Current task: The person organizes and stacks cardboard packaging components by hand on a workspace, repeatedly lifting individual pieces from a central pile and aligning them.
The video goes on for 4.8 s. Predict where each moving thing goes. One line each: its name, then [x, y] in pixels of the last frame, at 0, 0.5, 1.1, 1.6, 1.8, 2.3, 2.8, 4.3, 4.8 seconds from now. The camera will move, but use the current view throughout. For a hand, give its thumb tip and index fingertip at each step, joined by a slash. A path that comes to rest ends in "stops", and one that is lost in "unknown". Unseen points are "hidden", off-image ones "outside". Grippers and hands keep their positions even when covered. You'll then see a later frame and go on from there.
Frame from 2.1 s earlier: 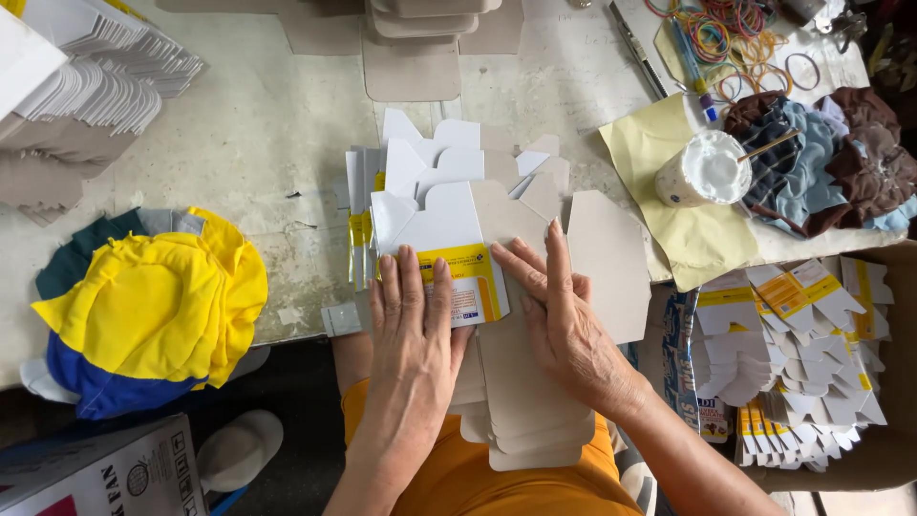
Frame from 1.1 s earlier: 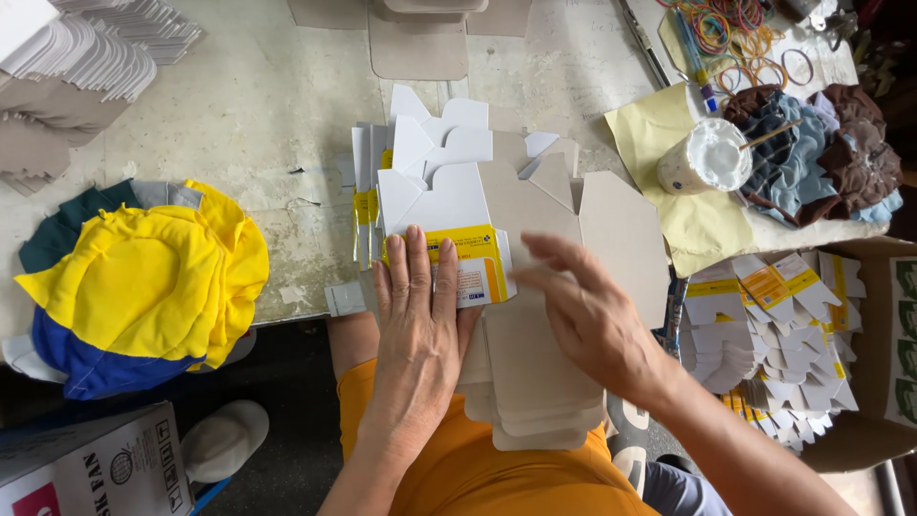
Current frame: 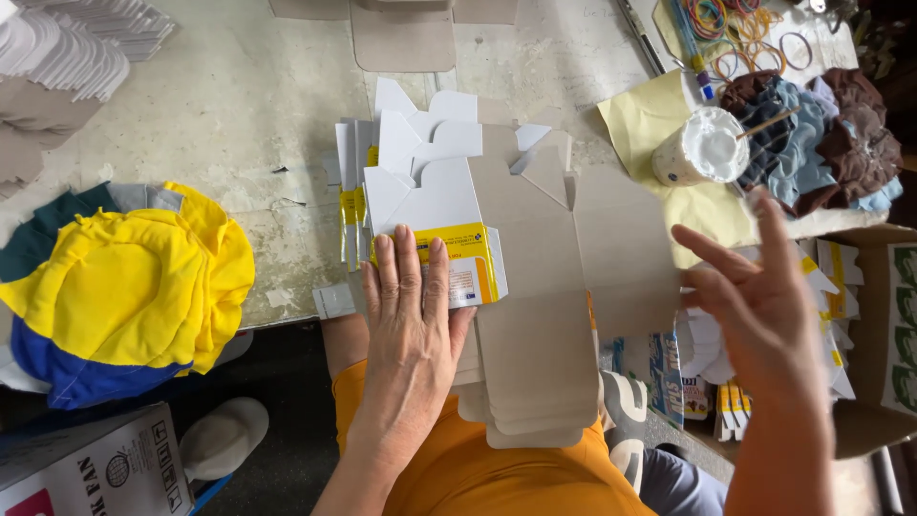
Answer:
stack of folded yellow-and-white cartons: [458, 222] [458, 222] [458, 222] [458, 222] [458, 222] [458, 222] [477, 245] [533, 70] [540, 139]
yellow-and-white carton blank: [499, 258] [486, 261] [494, 271] [489, 268] [489, 265] [489, 264] [491, 264] [562, 108] [503, 213]
left hand: [475, 307]/[434, 243] [464, 308]/[433, 243] [446, 314]/[451, 249] [440, 317]/[451, 253] [442, 316]/[450, 250] [438, 289]/[466, 233] [446, 186]/[457, 152] [464, 289]/[329, 92] [160, 446]/outside
right hand: [701, 274]/[777, 187] [526, 271]/[539, 198] [527, 278]/[544, 220] [528, 272]/[543, 210] [527, 270]/[517, 214] [527, 270]/[525, 212] [529, 267]/[531, 213] [656, 117]/[668, 79] [578, 171]/outside

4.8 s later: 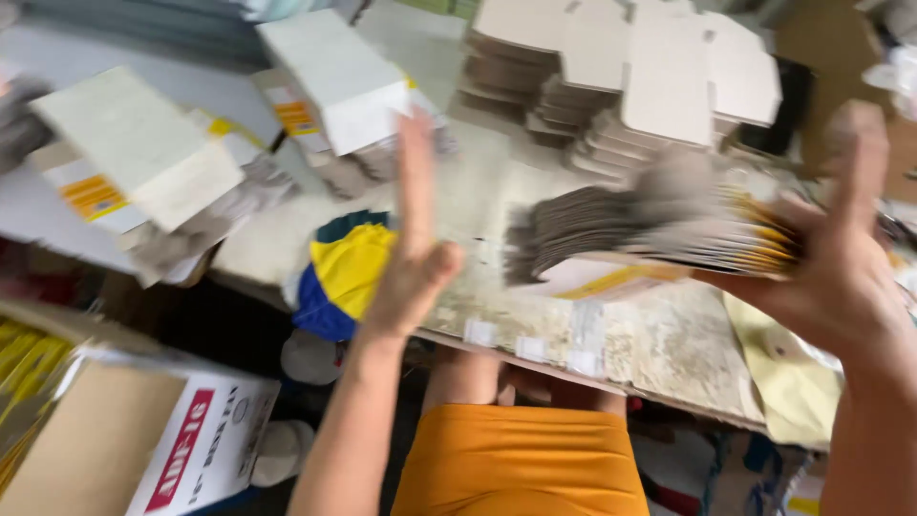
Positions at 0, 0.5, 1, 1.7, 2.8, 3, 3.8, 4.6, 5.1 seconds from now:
stack of folded yellow-and-white cartons: [666, 244] [632, 252] [688, 232] [591, 262] [504, 267] [511, 267] [577, 371] [598, 285] [593, 281]
yellow-and-white carton blank: [630, 280] [654, 280] [679, 281] [579, 298] [502, 279] [510, 279] [569, 400] [600, 281] [595, 273]
left hand: [497, 269]/[441, 137] [625, 260]/[654, 185] [614, 280]/[601, 196] [538, 305]/[511, 243] [457, 291]/[440, 253] [464, 290]/[447, 254] [592, 358]/[586, 313] [620, 331]/[628, 278] [615, 337]/[623, 281]
right hand: [686, 270]/[810, 136] [643, 288]/[734, 146] [746, 276]/[755, 253] [619, 317]/[616, 305] [558, 283]/[628, 205] [563, 282]/[623, 209] [624, 379]/[665, 201] [657, 321]/[729, 292] [662, 139]/[680, 16]

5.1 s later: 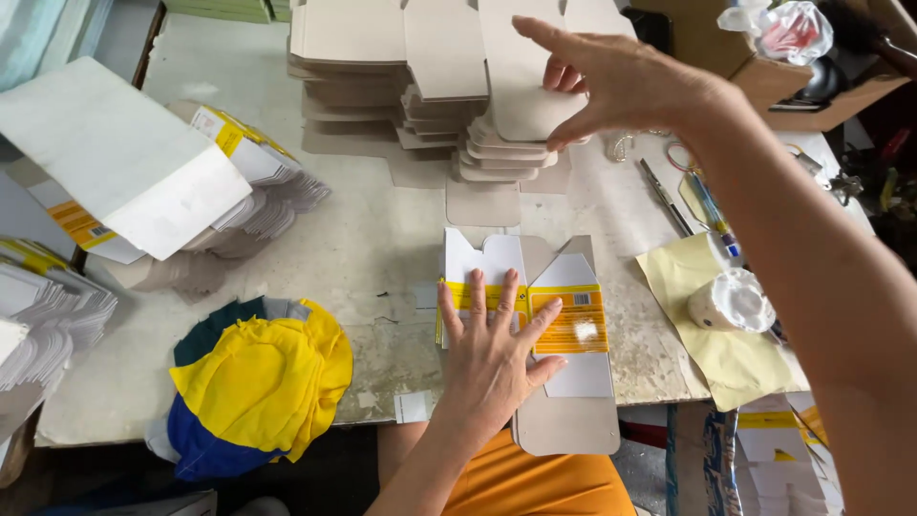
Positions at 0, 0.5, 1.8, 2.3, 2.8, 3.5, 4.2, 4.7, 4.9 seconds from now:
yellow-and-white carton blank: [494, 54] [528, 219] [567, 313] [533, 314] [532, 317] [533, 322] [542, 317] [534, 318] [534, 320]
left hand: [565, 366]/[556, 304] [555, 375]/[541, 316] [488, 333]/[493, 271] [506, 352]/[482, 297] [512, 359]/[494, 305] [506, 358]/[496, 307] [512, 345]/[498, 300] [514, 352]/[496, 308] [516, 355]/[498, 310]
right hand: [551, 144]/[529, 1] [628, 338]/[594, 278] [567, 318]/[606, 249] [529, 355]/[556, 267] [526, 360]/[553, 276] [651, 339]/[660, 282] [672, 322]/[658, 282] [562, 323]/[539, 310] [560, 309]/[541, 298]

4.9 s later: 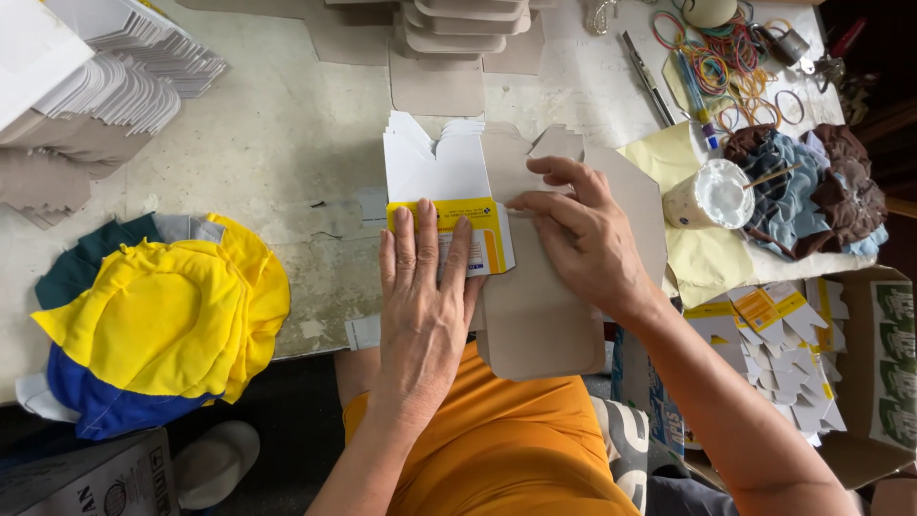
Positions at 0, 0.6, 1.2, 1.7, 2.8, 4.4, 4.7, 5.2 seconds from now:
left hand: [483, 278]/[462, 225] [483, 279]/[462, 225] [481, 280]/[462, 225] [481, 280]/[460, 221] [474, 280]/[465, 218] [475, 277]/[510, 230] stops
right hand: [537, 222]/[514, 209] [549, 238]/[511, 230] [700, 244]/[774, 164] [524, 243]/[555, 159] [538, 322]/[529, 224] outside outside [611, 106]/[548, 6]

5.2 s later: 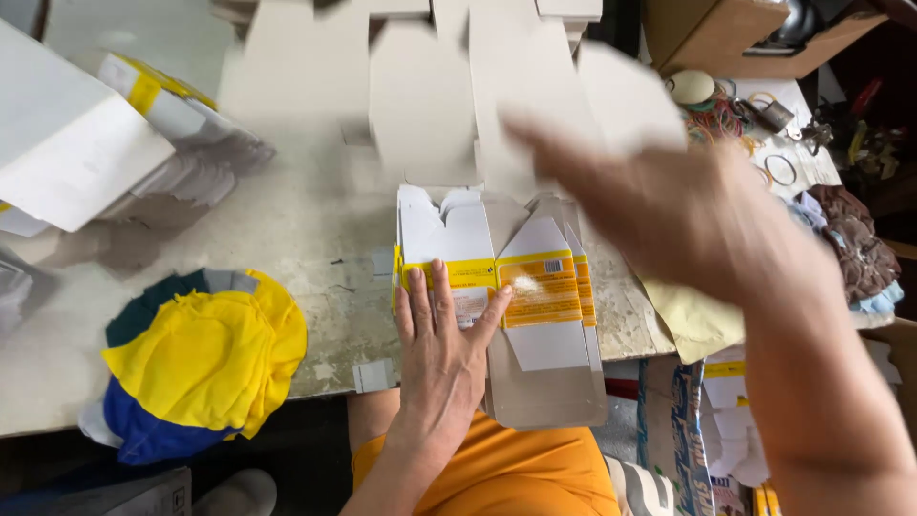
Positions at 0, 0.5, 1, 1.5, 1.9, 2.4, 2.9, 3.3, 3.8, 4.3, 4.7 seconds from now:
yellow-and-white carton blank: [473, 93] [487, 289] [513, 281] [512, 280] [509, 281] [510, 283] [508, 282] [507, 281] [508, 281] [498, 280] [495, 280]
left hand: [477, 332]/[505, 285] [467, 337]/[463, 340] [440, 314]/[435, 264] [473, 317]/[461, 270] [474, 317]/[460, 272] [473, 320]/[460, 273] [474, 319]/[460, 273] [474, 319]/[462, 271] stops
right hand: [574, 185]/[513, 121] [523, 308]/[526, 248] [519, 309]/[543, 234] [540, 284]/[542, 227] [538, 286]/[535, 237] [538, 280]/[527, 243] [536, 279]/[507, 256] [541, 287]/[500, 261] [637, 312]/[620, 282] [529, 302]/[568, 207] [521, 293]/[529, 232]

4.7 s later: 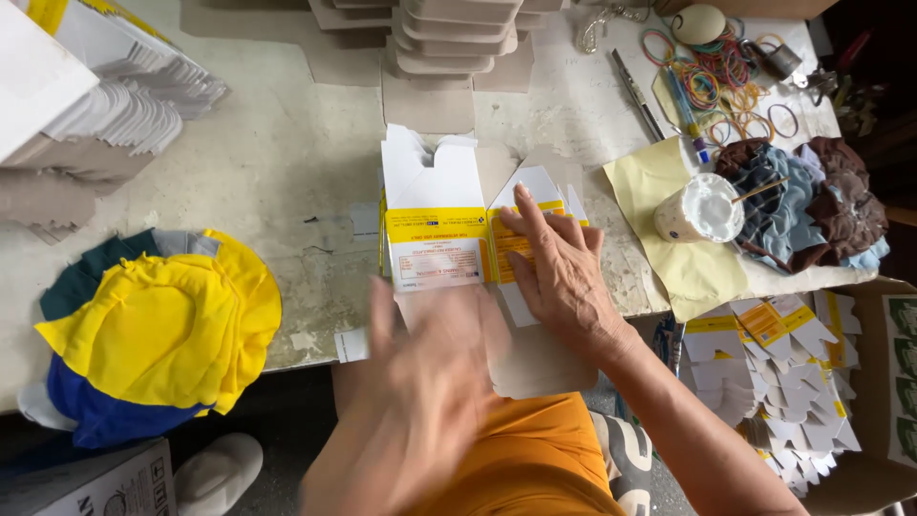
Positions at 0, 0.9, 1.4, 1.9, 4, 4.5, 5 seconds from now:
stack of folded yellow-and-white cartons: [487, 255] [487, 255] [487, 255] [487, 255] [489, 167] [475, 183] [493, 365]
yellow-and-white carton blank: [487, 247] [499, 262] [499, 262] [499, 262] [484, 166] [469, 183] [511, 504]
left hand: [466, 287]/[444, 230] [386, 340]/[382, 304] [366, 371]/[367, 336] [432, 475]/[446, 415] [357, 215]/[284, 159] [449, 176]/[424, 183] [478, 363]/[374, 225]
right hand: [513, 260]/[524, 192] [520, 246]/[595, 167] [517, 226]/[597, 140] [515, 235]/[600, 145] [517, 185]/[545, 138] unknown

